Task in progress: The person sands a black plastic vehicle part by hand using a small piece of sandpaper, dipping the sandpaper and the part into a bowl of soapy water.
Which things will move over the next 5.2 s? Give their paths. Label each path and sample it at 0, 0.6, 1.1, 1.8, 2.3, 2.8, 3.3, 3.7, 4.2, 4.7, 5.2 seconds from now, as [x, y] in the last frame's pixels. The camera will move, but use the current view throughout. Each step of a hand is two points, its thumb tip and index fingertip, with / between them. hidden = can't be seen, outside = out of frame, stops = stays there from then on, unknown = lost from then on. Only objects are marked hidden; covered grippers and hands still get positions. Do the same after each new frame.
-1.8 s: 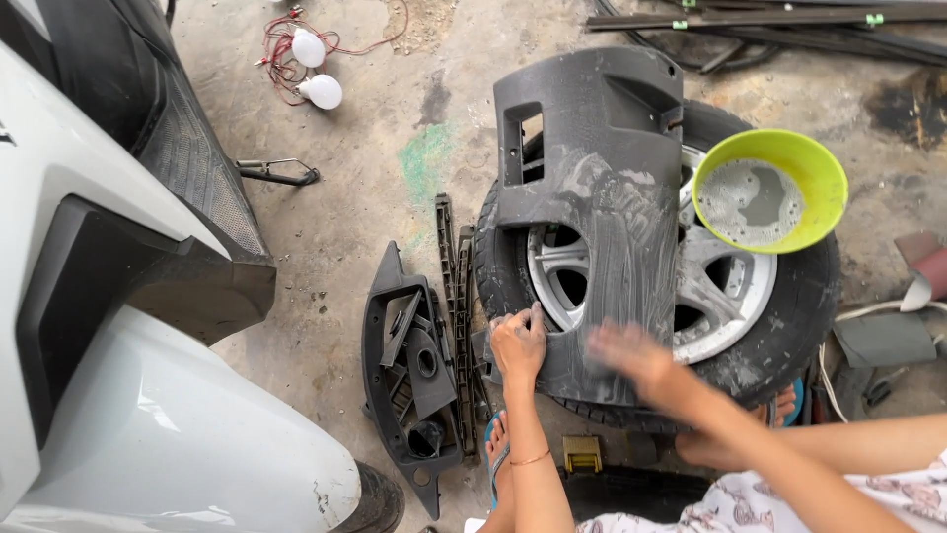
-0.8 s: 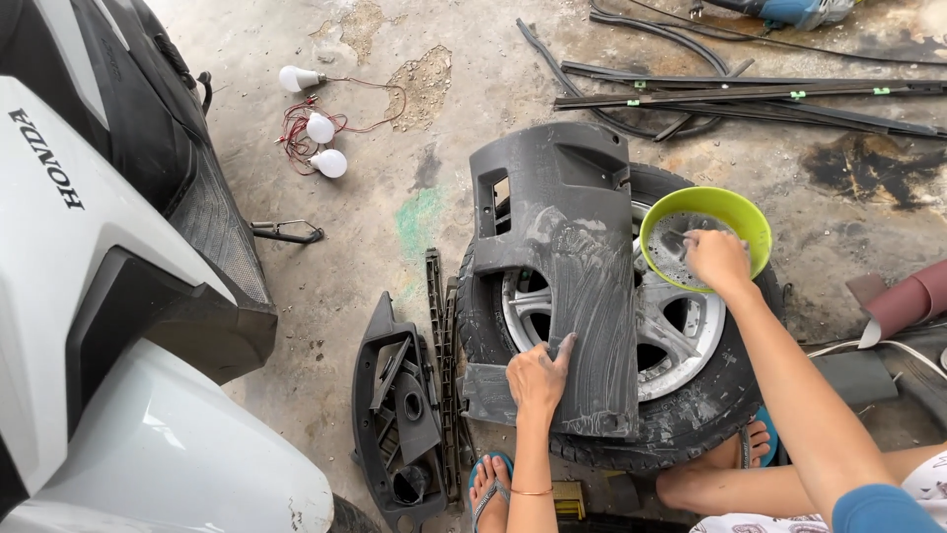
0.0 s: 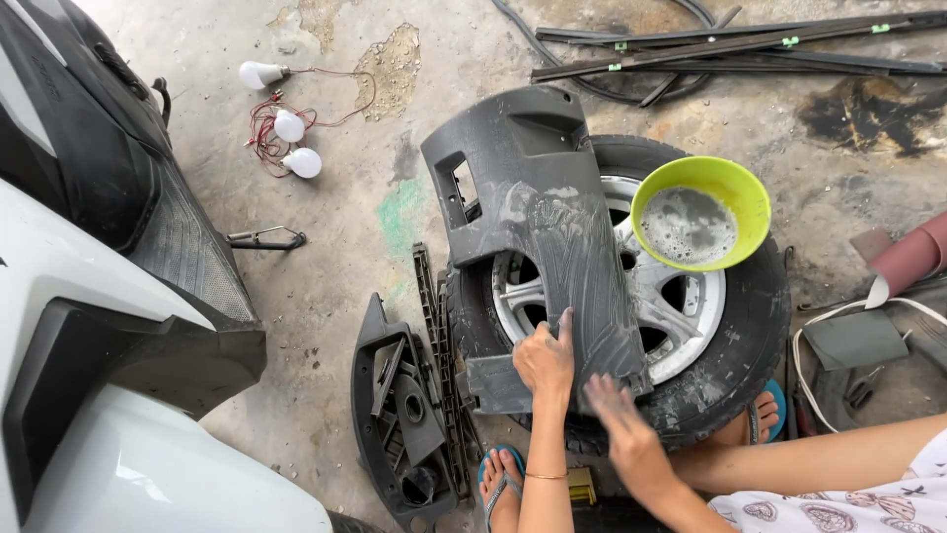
black plastic vehicle panel: [550, 234] [553, 233] [550, 230] [546, 231] [537, 231] stops
small piece of sandpaper: [604, 389] [609, 396] [608, 386] [612, 379] [621, 379] [612, 374] [603, 369] [591, 385] [586, 378] [588, 381] [596, 388]
left hand: [568, 313]/[551, 340] [564, 314]/[552, 346] [558, 312]/[546, 344] [553, 312]/[543, 345] [547, 312]/[542, 344] [543, 312]/[539, 349] [543, 315]/[539, 349] [537, 314]/[537, 339] stops
right hand: [625, 420]/[593, 386] [639, 424]/[606, 391] [633, 420]/[609, 383] [635, 406]/[616, 373] [635, 417]/[625, 372] [629, 382]/[630, 339] [624, 405]/[595, 364] [603, 408]/[574, 381] [604, 399]/[571, 374] [623, 399]/[579, 381] [608, 412]/[574, 399]

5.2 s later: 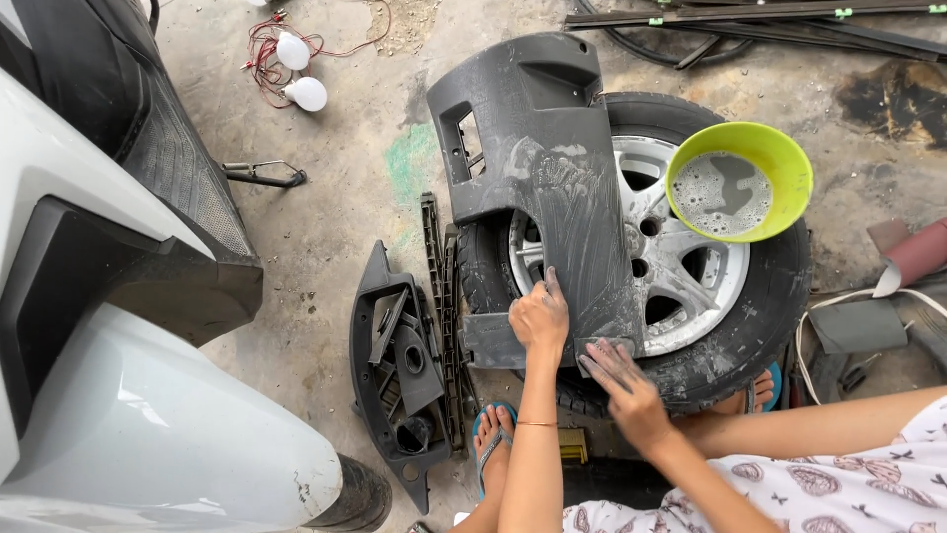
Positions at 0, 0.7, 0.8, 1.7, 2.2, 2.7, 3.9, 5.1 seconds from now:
black plastic vehicle panel: [556, 190] [557, 189] [565, 191] [560, 190] [560, 188] [561, 191] [598, 193] [601, 204]
small piece of sandpaper: [611, 351] [605, 281] [593, 328] [587, 258] [597, 265] [609, 270] [657, 334] [657, 341]
left hand: [550, 274]/[547, 300] [548, 291]/[548, 302] [534, 291]/[536, 302] [531, 302]/[534, 312] [542, 295]/[542, 306] [555, 274]/[543, 277] [589, 245]/[570, 267] [582, 269]/[586, 276]
right hand: [619, 376]/[588, 360] [610, 300]/[582, 277] [602, 349]/[567, 336] [592, 277]/[557, 259] [610, 291]/[577, 261] [628, 301]/[597, 266] [674, 366]/[650, 339] [663, 365]/[633, 343]

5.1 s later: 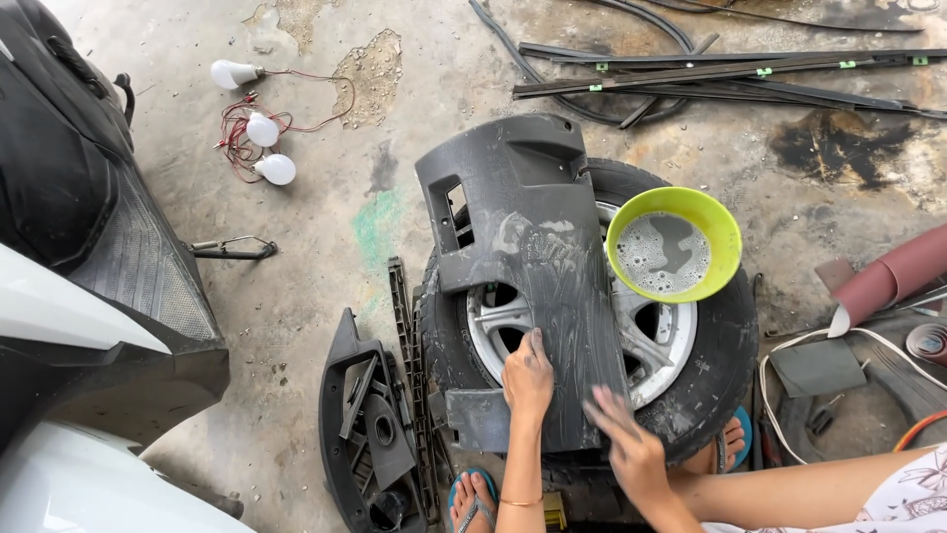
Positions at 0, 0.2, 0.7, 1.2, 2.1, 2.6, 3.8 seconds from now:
small piece of sandpaper: [608, 404] [585, 300] [568, 301] [554, 307] [583, 403] [580, 438] [564, 428]
left hand: [533, 334]/[540, 338] [535, 333]/[541, 333] [529, 337]/[522, 377] [497, 360]/[508, 385] stops
right hand: [618, 428]/[584, 409] [586, 312]/[558, 295] [579, 321]/[541, 300] [564, 328]/[526, 314] [601, 423]/[569, 403] [593, 452]/[550, 439] [594, 453]/[536, 443]

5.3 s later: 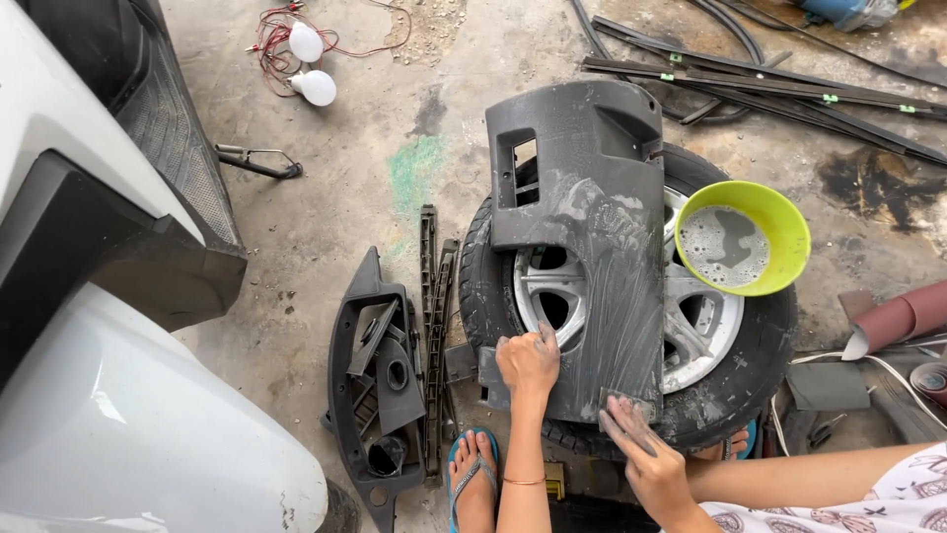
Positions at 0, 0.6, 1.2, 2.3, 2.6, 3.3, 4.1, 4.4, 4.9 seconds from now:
small piece of sandpaper: [626, 407] [628, 328] [598, 404] [614, 278] [614, 377] [658, 394] [668, 333] [565, 361] hidden
left hand: [540, 324]/[540, 354] [541, 323]/[541, 356] [544, 326]/[545, 358] [546, 326]/[545, 346] [545, 321]/[545, 354] [607, 309]/[573, 298] [490, 359]/[477, 359] [488, 356]/[490, 355] [484, 353]/[492, 361]
right hand: [642, 438]/[603, 414] [635, 354]/[606, 325] [624, 434]/[578, 413] [613, 290]/[584, 280] [631, 394]/[600, 379] [660, 401]/[663, 381] [649, 330]/[651, 329] [589, 381]/[546, 361] [555, 433]/[520, 421]

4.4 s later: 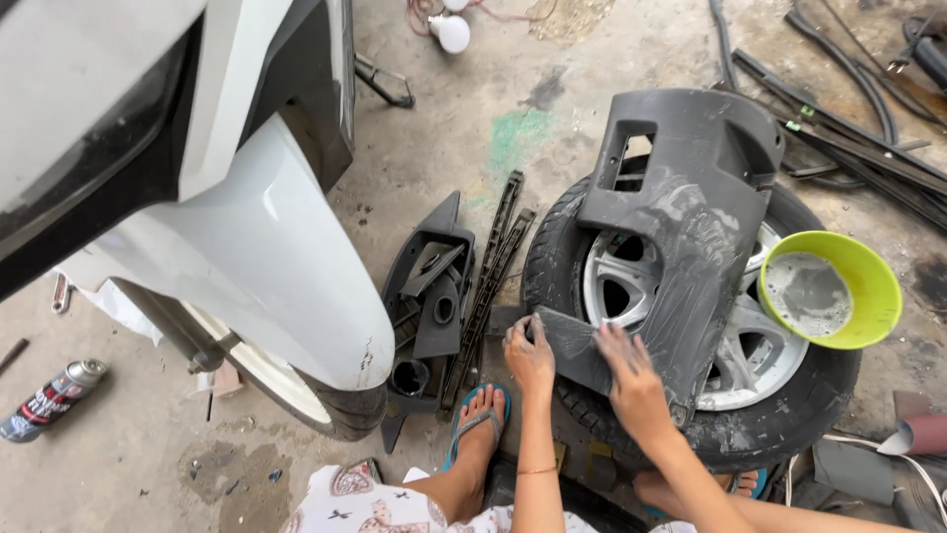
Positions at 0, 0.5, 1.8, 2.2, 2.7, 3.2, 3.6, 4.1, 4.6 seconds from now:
small piece of sandpaper: [616, 341] hidden [545, 338] [568, 336] [573, 337] [539, 329] [596, 346] [544, 319] [539, 324]
left hand: [535, 319]/[534, 321] [533, 314]/[536, 326] [548, 366]/[555, 345] [586, 359]/[587, 326] [591, 352]/[585, 323] [557, 344]/[552, 321] [600, 365]/[606, 333] [559, 337]/[556, 302] [542, 352]/[543, 312]
right hand: [630, 367]/[600, 333] [584, 401]/[556, 378] [627, 322]/[620, 317] [624, 301]/[636, 327] [620, 299]/[635, 337] [665, 296]/[633, 324] [685, 292]/[636, 309] [682, 293]/[636, 313] [674, 293]/[636, 313]

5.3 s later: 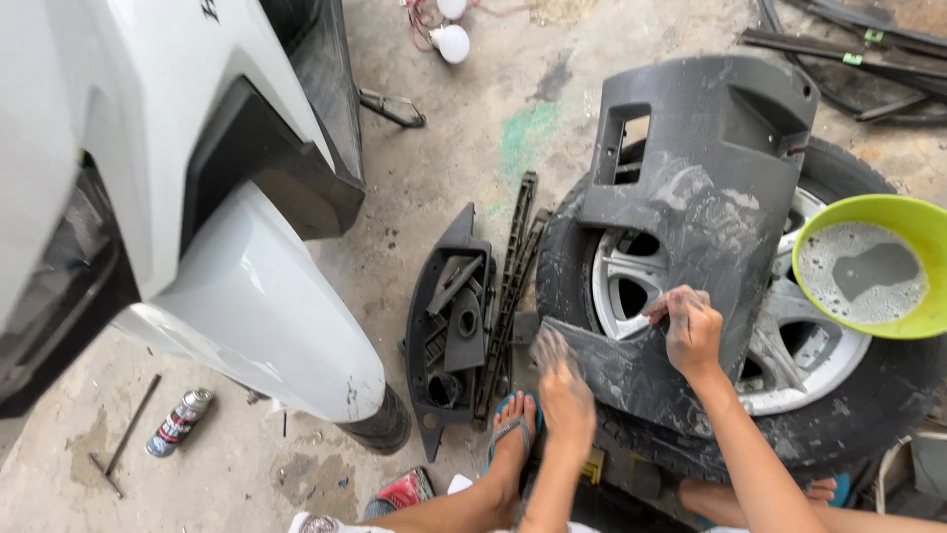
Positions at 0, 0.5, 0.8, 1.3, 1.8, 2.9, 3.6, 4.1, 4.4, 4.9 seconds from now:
small piece of sandpaper: [546, 348] [541, 321] [539, 326] [601, 349] [572, 360] [535, 366] [599, 381] [608, 398] stops
left hand: [570, 356]/[559, 331] [558, 333]/[548, 311] [560, 341]/[549, 322] [614, 378]/[611, 336] [575, 387]/[584, 346] [557, 377]/[540, 353] [613, 397]/[604, 369] [603, 410]/[606, 374] [620, 407]/[618, 377] [612, 404]/[614, 367]

